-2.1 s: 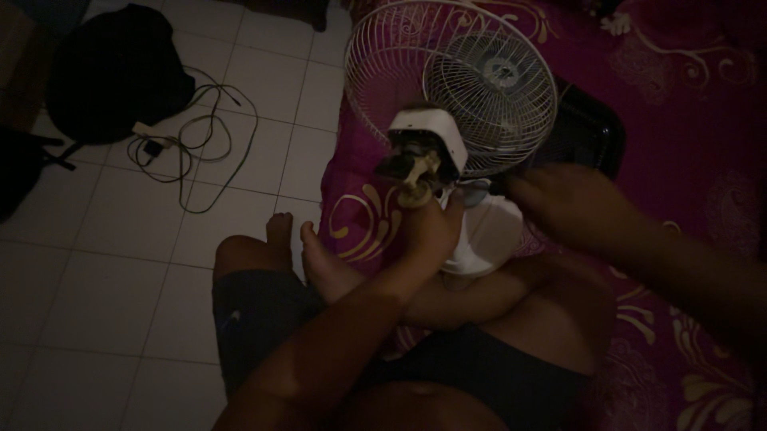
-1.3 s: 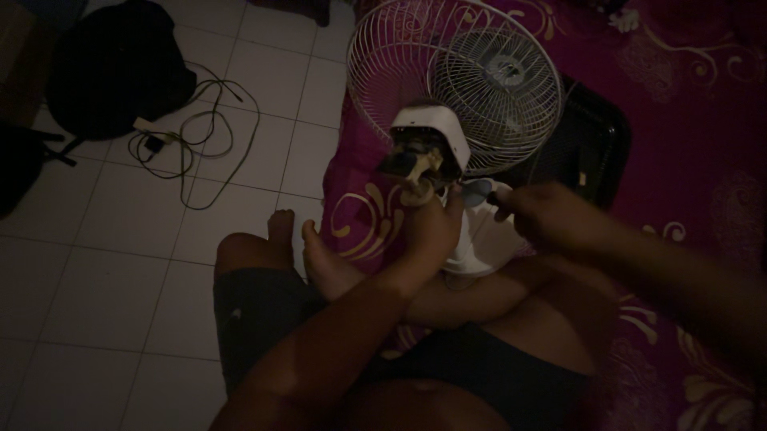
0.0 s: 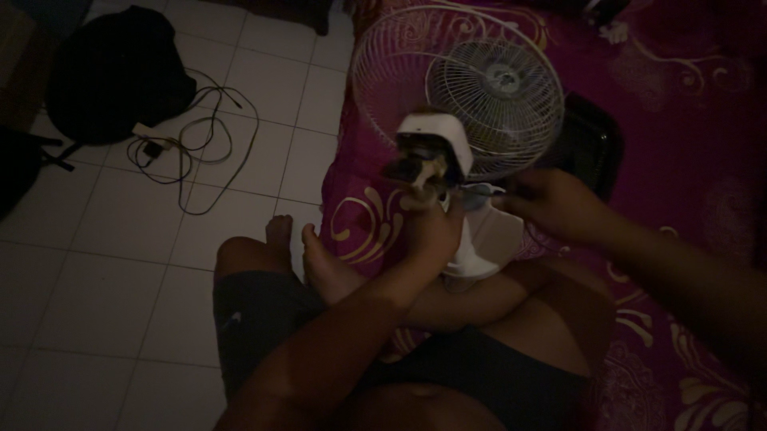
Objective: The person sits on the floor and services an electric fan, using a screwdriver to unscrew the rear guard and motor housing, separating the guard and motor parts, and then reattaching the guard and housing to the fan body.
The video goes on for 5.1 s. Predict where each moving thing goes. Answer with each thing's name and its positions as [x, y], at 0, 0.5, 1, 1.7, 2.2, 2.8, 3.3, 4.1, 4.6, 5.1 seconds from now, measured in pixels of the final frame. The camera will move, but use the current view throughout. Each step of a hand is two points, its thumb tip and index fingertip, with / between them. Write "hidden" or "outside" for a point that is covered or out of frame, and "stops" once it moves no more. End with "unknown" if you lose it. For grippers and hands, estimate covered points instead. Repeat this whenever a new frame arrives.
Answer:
white table fan with rear wire guard: [446, 158] [436, 156] [418, 158] [414, 159] [414, 152] [350, 149] [389, 154] [371, 216] [394, 204] [426, 157]
black-handled screwdriver: [499, 192] [558, 125] [518, 161] [518, 166] [513, 160] [536, 176] [524, 172] [524, 186] hidden hidden
white plastic motor cover: hidden hidden hidden hidden hidden hidden hidden hidden [511, 146] [583, 187]
left hand: [458, 196]/[441, 195] [456, 188]/[429, 167] [435, 187]/[421, 190] [431, 194]/[411, 190] [430, 193]/[404, 195] [381, 198]/[380, 217] [403, 208]/[373, 171] [347, 267]/[338, 237] [339, 236]/[302, 190] [406, 129]/[377, 112]
right hand: [496, 205]/[504, 199] [534, 131]/[537, 114] [493, 163]/[500, 161] [497, 181]/[515, 155] [495, 164]/[493, 154] [530, 182]/[543, 172] [522, 168]/[525, 164] [463, 164]/[493, 131] [500, 167]/[528, 141] [649, 185]/[587, 160]

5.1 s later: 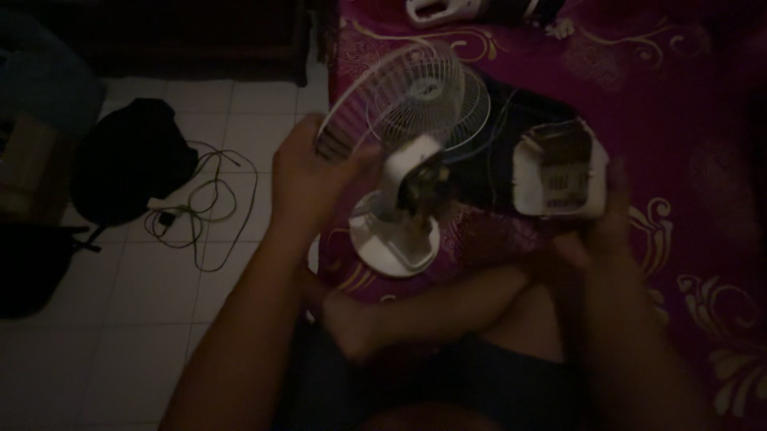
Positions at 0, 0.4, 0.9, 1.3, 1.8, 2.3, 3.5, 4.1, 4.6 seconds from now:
white table fan with rear wire guard: [398, 174] [394, 144] [396, 141] [407, 148] [410, 153] [414, 152] [419, 149] [420, 146] [415, 153]
white plastic motor cover: [560, 171] [525, 161] [528, 131] [478, 153] [471, 148] [476, 140] [480, 124] [484, 131] [476, 141]
left hand: [372, 152]/[345, 142] [361, 86]/[331, 74] [370, 91]/[343, 91] [408, 98]/[376, 94] [413, 103]/[381, 104] [425, 88]/[389, 84] [431, 66]/[389, 50] [412, 122]/[418, 89] [397, 169]/[417, 158]
right hand: [621, 156]/[559, 145] [564, 184]/[518, 159] [511, 193]/[595, 104] [482, 200]/[518, 120] [466, 190]/[496, 119] [468, 180]/[506, 121] [473, 160]/[508, 102] [470, 154]/[508, 109] [455, 168]/[486, 106]

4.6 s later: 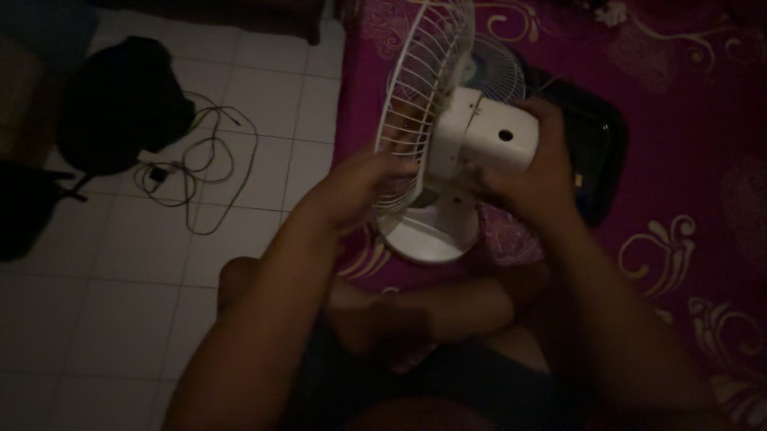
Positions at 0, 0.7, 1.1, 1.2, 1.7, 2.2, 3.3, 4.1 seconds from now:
white table fan with rear wire guard: [434, 144] [431, 169] [412, 209] [411, 211] [414, 216] [382, 197] [402, 130] [399, 142]
white plastic motor cover: [501, 139] [497, 175] [486, 222] [486, 223] [487, 220] [454, 205] [460, 97] [462, 111]
left hand: [413, 161]/[434, 148] [371, 169]/[417, 150] [374, 192]/[405, 173] [368, 209]/[398, 190] [371, 227]/[404, 211] [359, 198]/[392, 201] [289, 120]/[367, 111] [374, 107]/[413, 103]
right hand: [474, 166]/[518, 102] [471, 216]/[501, 136] [467, 256]/[486, 182] [465, 255]/[484, 186] [469, 254]/[469, 183] [436, 243]/[452, 163] [452, 147]/[479, 36] [449, 167]/[489, 63]

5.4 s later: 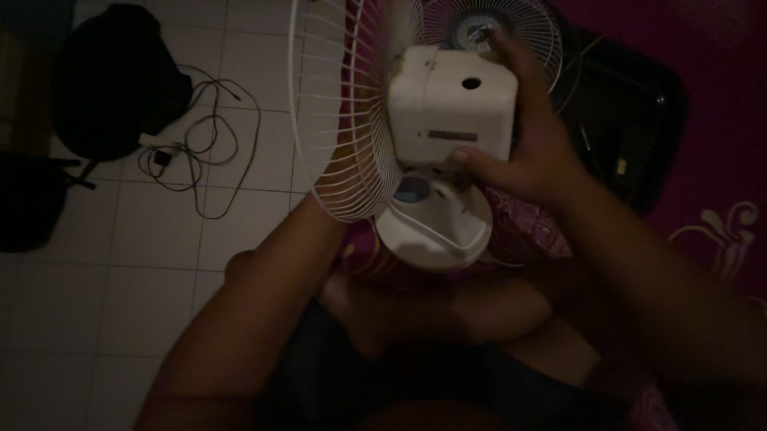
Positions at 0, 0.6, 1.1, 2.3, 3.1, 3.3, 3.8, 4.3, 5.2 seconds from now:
white table fan with rear wire guard: [395, 138] [316, 239] [287, 261] [423, 156] [453, 139] [451, 144] [453, 144] [437, 154] [433, 154]
white plastic motor cover: [467, 108] [371, 284] [292, 323] [361, 147] [390, 118] [389, 124] [396, 127] [368, 147] [368, 142]
left hand: [396, 63]/[427, 51] [216, 183]/[295, 188] [124, 290]/[147, 246] [372, 153]/[329, 121] [410, 115]/[358, 71] [414, 139]/[351, 79] [422, 144]/[360, 87] [407, 139]/[339, 113] [286, 118]/[242, 108]
right hand: [457, 160]/[509, 43] [395, 335]/[379, 211] [333, 355]/[331, 237] [396, 211]/[419, 158] [475, 152]/[465, 110] [467, 159]/[456, 121] [465, 169]/[459, 138] [447, 185]/[437, 155] [446, 172]/[437, 131]

